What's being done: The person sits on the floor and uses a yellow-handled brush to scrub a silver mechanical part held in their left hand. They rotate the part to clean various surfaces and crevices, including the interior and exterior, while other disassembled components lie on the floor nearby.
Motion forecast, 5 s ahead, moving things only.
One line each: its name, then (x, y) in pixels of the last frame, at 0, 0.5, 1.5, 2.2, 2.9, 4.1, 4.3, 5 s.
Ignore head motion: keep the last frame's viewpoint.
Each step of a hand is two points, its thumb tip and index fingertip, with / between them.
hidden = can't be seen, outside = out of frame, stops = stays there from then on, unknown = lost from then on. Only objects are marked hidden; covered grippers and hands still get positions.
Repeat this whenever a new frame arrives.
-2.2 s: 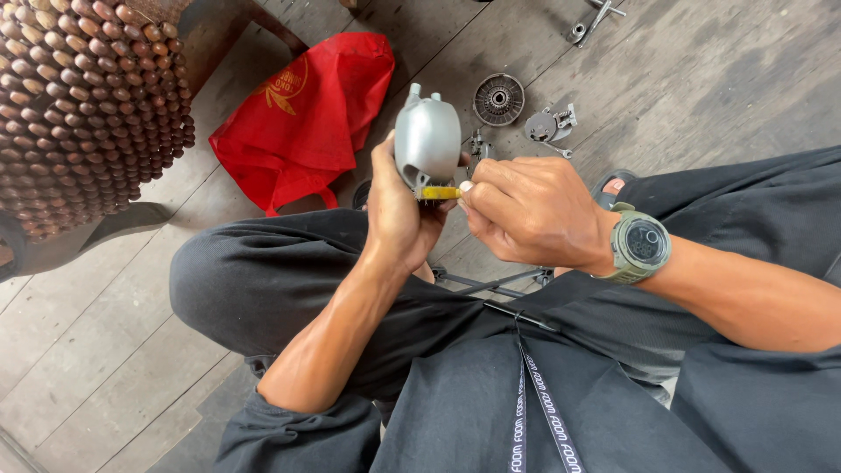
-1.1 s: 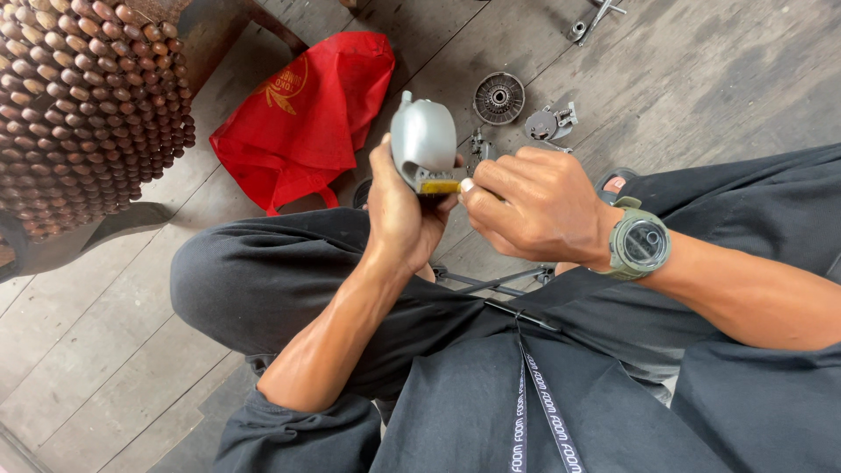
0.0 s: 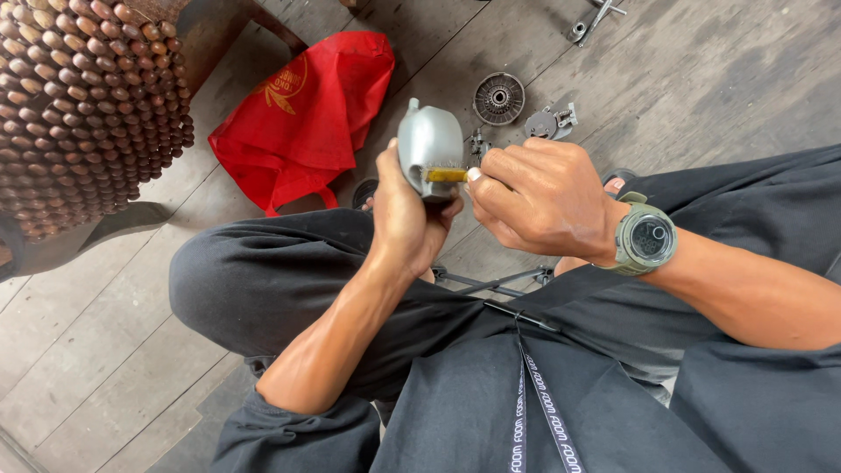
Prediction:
silver metal mechanical housing: (430, 146) (418, 137) (435, 143) (418, 134) (418, 136) (415, 137) (438, 147) (416, 142)
left hand: (396, 133)/(438, 153) (381, 125)/(426, 145) (397, 132)/(442, 155) (372, 124)/(424, 144) (376, 121)/(425, 141) (372, 124)/(416, 142) (401, 134)/(434, 154) (375, 127)/(409, 148)
right hand: (471, 179)/(490, 196) (474, 179)/(492, 196) (464, 190)/(488, 206) (470, 184)/(494, 200) (474, 182)/(496, 201) (485, 175)/(509, 200) (480, 182)/(503, 205) (487, 175)/(511, 203)

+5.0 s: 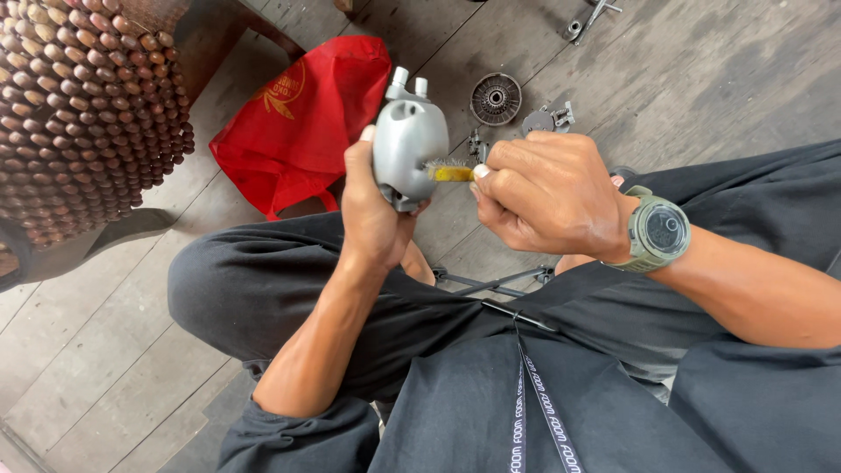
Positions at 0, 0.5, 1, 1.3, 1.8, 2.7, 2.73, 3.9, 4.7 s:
silver metal mechanical housing: (410, 145) (438, 156) (422, 154) (437, 159) (417, 154) (424, 169) (432, 174) (433, 171) (430, 167)
yellow-handled brush: (456, 173) (459, 173) (460, 174) (458, 182) (464, 174) (470, 185) (470, 187) (488, 156) (471, 179)
left hand: (369, 130)/(404, 151) (402, 147)/(426, 170) (386, 144)/(409, 158) (408, 150)/(419, 176) (385, 141)/(397, 174) (422, 152)/(438, 185) (422, 156)/(441, 182) (405, 161)/(437, 160) (400, 160)/(429, 164)
right hand: (478, 175)/(503, 203) (480, 178)/(505, 203) (477, 180)/(504, 199) (478, 185)/(504, 205) (485, 178)/(512, 201) (486, 187)/(516, 206) (487, 188)/(515, 207) (508, 144)/(528, 150) (489, 168)/(505, 172)

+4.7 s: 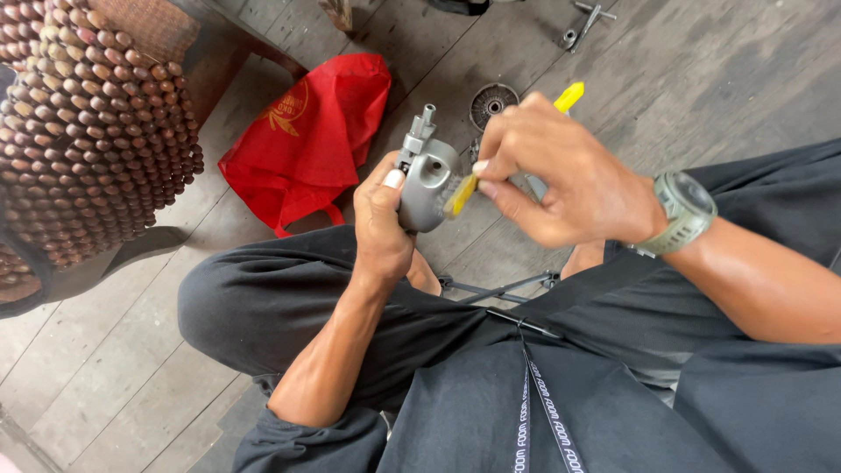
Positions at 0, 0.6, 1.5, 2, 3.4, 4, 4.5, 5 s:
silver metal mechanical housing: (427, 180) (425, 178) (430, 167) (433, 166) (433, 162) (435, 151) stops
yellow-handled brush: (465, 192) (464, 191) (464, 179) (462, 183) (473, 150) (482, 144) (463, 179) (487, 138)
left hand: (397, 175)/(426, 177) (393, 173)/(423, 177) (402, 168)/(424, 157) (404, 165)/(429, 155) (414, 169)/(421, 152) (429, 168)/(424, 152) (434, 168)/(421, 146) (440, 168)/(405, 120)
right hand: (482, 180)/(498, 184) (482, 174)/(502, 185) (487, 163)/(498, 173) (481, 169)/(496, 181) (497, 138)/(513, 151) (507, 130)/(526, 142) (480, 155)/(514, 173) (514, 123)/(529, 134)

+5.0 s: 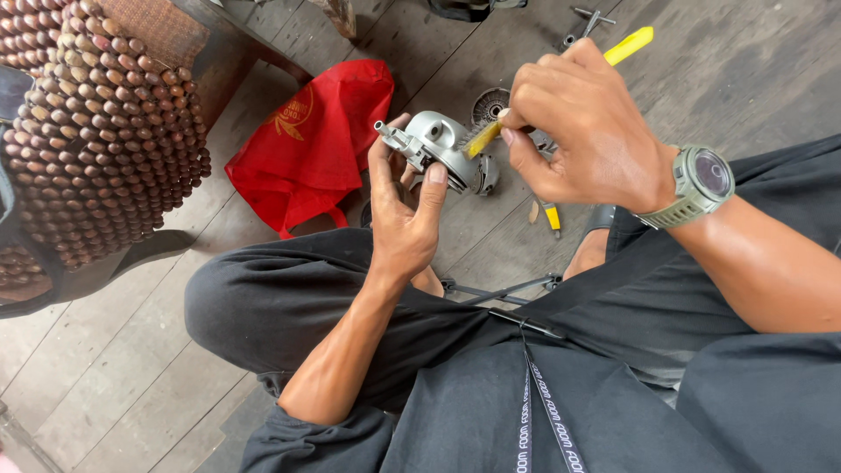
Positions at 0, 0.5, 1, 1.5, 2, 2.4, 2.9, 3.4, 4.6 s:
yellow-handled brush: (485, 138) (465, 172) (478, 143) (475, 154) (466, 173) (462, 178) (482, 130) (464, 173) (465, 176)
left hand: (439, 168)/(406, 122) (440, 172)/(417, 153) (445, 173)/(414, 152) (447, 177)/(415, 155) (448, 183)/(416, 156) (445, 177)/(414, 151) (443, 176)/(411, 152) (440, 177)/(412, 154) (432, 171)/(419, 151)
right hand: (511, 123)/(526, 133) (485, 153)/(505, 168) (501, 128)/(515, 137) (500, 134)/(520, 152) (487, 155)/(506, 173) (482, 161)/(502, 173) (508, 119)/(522, 127) (482, 157)/(505, 170) (483, 160)/(506, 174)

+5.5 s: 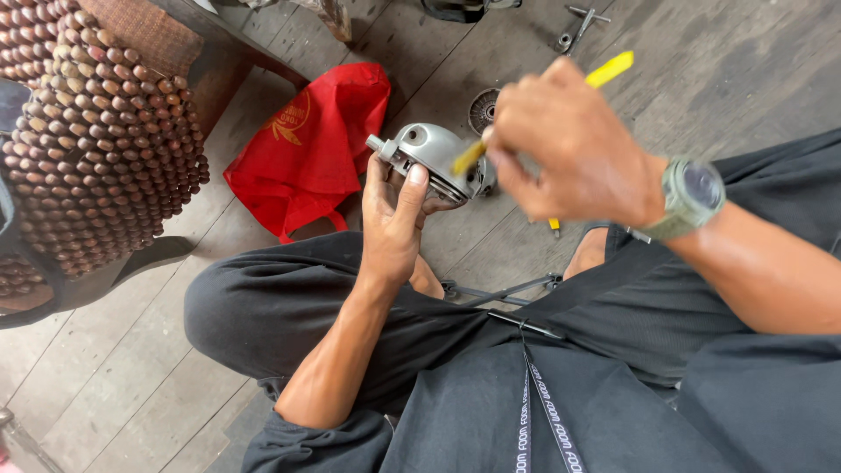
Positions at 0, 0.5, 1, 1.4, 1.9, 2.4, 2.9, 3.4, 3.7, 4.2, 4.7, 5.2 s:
silver metal mechanical housing: (431, 158) (426, 160) (425, 155) (423, 154) (422, 161) (440, 155) (468, 147) (472, 135) (469, 133) (466, 131) stops
yellow-handled brush: (470, 156) (465, 163) (458, 187) (454, 183) (451, 184) (480, 155) (496, 185) (519, 132) (520, 129) (492, 174) (511, 138) (487, 178)
left hand: (417, 170)/(414, 150) (412, 167)/(412, 141) (407, 163)/(415, 142) (399, 161)/(415, 153) (394, 160)/(421, 163) (396, 133)/(451, 133) (425, 119)/(479, 130) (437, 100)/(486, 113) (434, 98)/(478, 113) (429, 99)/(470, 113) (428, 100)/(470, 121) (421, 101)/(464, 109)
right hand: (492, 138)/(515, 159) (493, 143)/(508, 164) (476, 168)/(502, 181) (473, 163)/(502, 177) (470, 165)/(498, 179) (505, 135)/(528, 151) (519, 161)/(554, 184) (546, 113)/(574, 136) (544, 109)/(572, 133) (526, 153)/(532, 171) (534, 116)/(562, 140) (514, 158)/(527, 175)

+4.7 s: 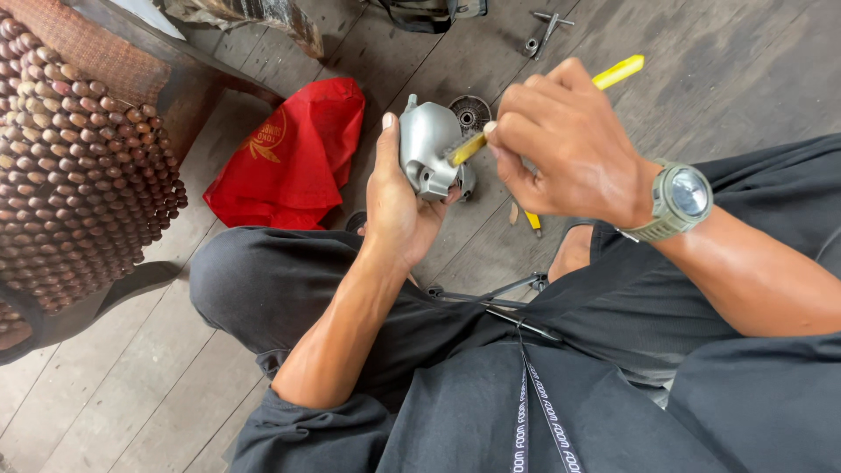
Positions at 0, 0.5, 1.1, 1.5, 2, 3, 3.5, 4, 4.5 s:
yellow-handled brush: (469, 150) (450, 189) (455, 183) (452, 192) (469, 158) (477, 148) (455, 199) (469, 165) (470, 165)
left hand: (389, 116)/(434, 133) (383, 117)/(427, 122) (385, 117)/(425, 126) (384, 115)/(427, 127) (384, 115)/(428, 133) (401, 107)/(447, 120) (406, 114)/(443, 117) (403, 112)/(439, 115) (401, 121)/(442, 113)
right hand: (490, 127)/(518, 149) (475, 169)/(489, 184) (480, 167)/(489, 176) (481, 172)/(492, 185) (494, 141)/(506, 149) (499, 125)/(524, 145) (490, 174)/(497, 191) (490, 149)/(510, 160) (494, 151)/(514, 165)

